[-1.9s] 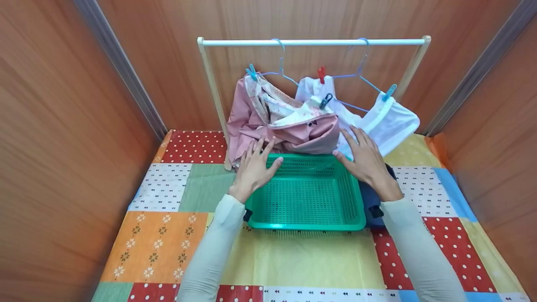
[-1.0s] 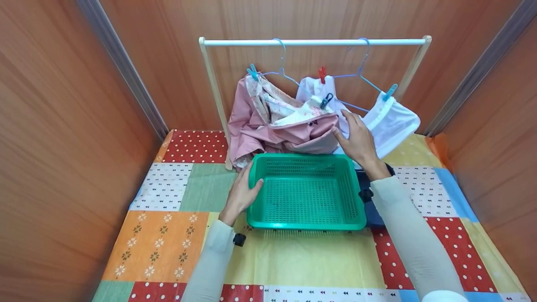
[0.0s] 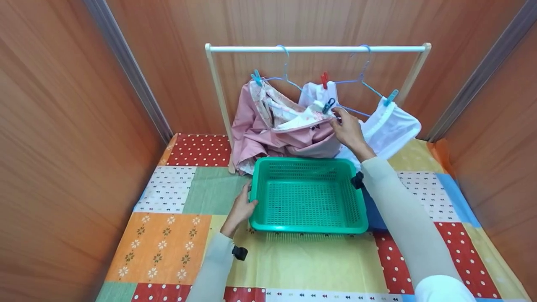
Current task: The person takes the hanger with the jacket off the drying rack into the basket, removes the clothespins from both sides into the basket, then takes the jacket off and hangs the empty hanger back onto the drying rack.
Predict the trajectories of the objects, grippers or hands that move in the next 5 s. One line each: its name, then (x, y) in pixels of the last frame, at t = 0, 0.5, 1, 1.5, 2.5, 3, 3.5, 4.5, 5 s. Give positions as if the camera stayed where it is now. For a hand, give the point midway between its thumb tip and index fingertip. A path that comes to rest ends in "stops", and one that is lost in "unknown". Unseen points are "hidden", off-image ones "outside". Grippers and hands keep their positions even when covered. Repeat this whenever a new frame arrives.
pink jacket with floral lining: (285, 126) (285, 125) (285, 126) (284, 126) (284, 123) (286, 127) (289, 131) (295, 139) (296, 144)
light blue wire hanger: (286, 80) (285, 80) (285, 79) (286, 79) (288, 69) (295, 75) (298, 89) (306, 116) (306, 130)
dark blue clothespin: (329, 106) (328, 105) (329, 104) (329, 103) (335, 93) (347, 100) (353, 112) (358, 133) (358, 144)
turquoise clothespin: (257, 78) (256, 78) (256, 78) (255, 78) (254, 67) (257, 73) (259, 88) (264, 115) (265, 132)
right hand: (327, 114) (325, 113) (324, 112) (324, 113) (328, 104) (340, 110) (345, 119) (353, 146) (354, 157)

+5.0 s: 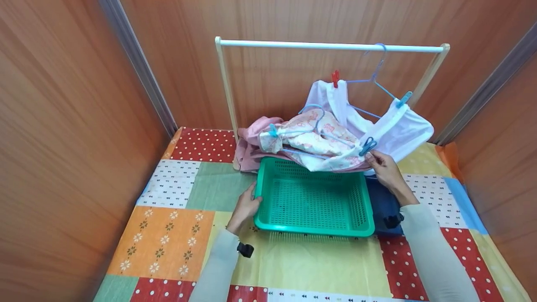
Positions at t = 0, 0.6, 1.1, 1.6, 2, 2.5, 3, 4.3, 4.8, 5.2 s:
pink jacket with floral lining: (304, 143) (307, 148) (307, 153) stops
light blue wire hanger: (315, 130) (313, 145) (314, 149) (312, 158) stops
dark blue clothespin: (368, 146) (363, 158) (360, 164) (357, 169) (357, 169) (358, 170) (358, 170) (359, 171) (359, 172) (369, 169)
turquoise clothespin: (273, 131) (273, 146) (274, 151) (272, 159) stops
left hand: (255, 189) (255, 189) (255, 189) (255, 189) (253, 184) (254, 165) stops
right hand: (362, 160) (358, 168) (357, 175) (356, 180) (354, 177) (355, 178) (355, 177) (359, 163) (359, 165) unknown

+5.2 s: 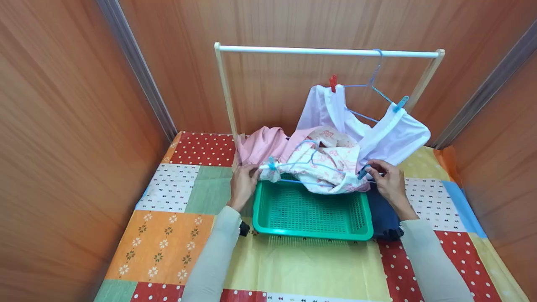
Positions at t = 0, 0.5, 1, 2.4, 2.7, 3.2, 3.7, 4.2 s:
dark blue clothespin: (367, 173) (380, 169) (391, 182) hidden hidden hidden hidden hidden

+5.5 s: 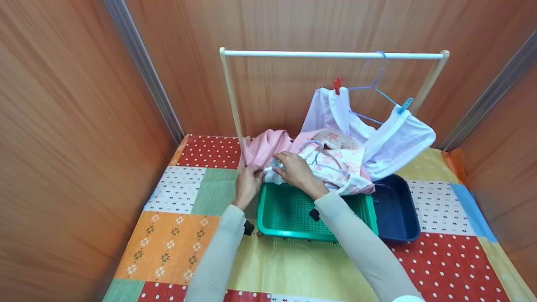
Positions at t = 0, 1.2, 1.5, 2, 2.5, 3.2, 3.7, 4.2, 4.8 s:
pink jacket with floral lining: (314, 158) (313, 157) (313, 157) (313, 156) (298, 154) (309, 160) stops
turquoise clothespin: (277, 165) (276, 167) (274, 165) (283, 168) (305, 167) (340, 166) (365, 168) (382, 174) (391, 182)
right hand: (268, 162) (270, 162) (266, 163) (275, 167) (298, 166) (335, 164) (360, 166) (377, 171) (386, 179)

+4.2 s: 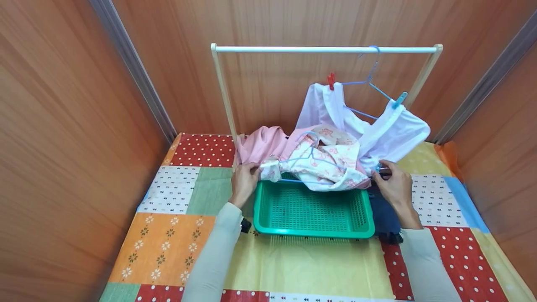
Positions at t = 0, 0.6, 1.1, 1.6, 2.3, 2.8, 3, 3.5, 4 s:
turquoise clothespin: (378, 169) (387, 177) (388, 184) (382, 189) (372, 199) hidden hidden hidden hidden
right hand: (373, 166) (381, 174) (383, 182) (380, 174) (357, 164) (344, 168) (341, 169) (333, 170) (338, 171)

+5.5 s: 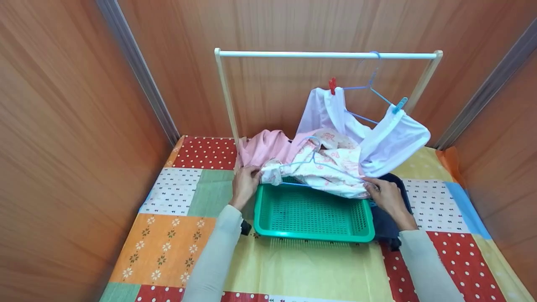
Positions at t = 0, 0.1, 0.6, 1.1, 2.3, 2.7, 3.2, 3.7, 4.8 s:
light blue wire hanger: (313, 161) (313, 162) (313, 162) (312, 159) (307, 155) (305, 153) (305, 155) (306, 155) (309, 157)
right hand: (360, 180) (360, 181) (362, 181) (365, 179) (369, 174) (368, 175) (359, 180) (365, 176) (361, 174)

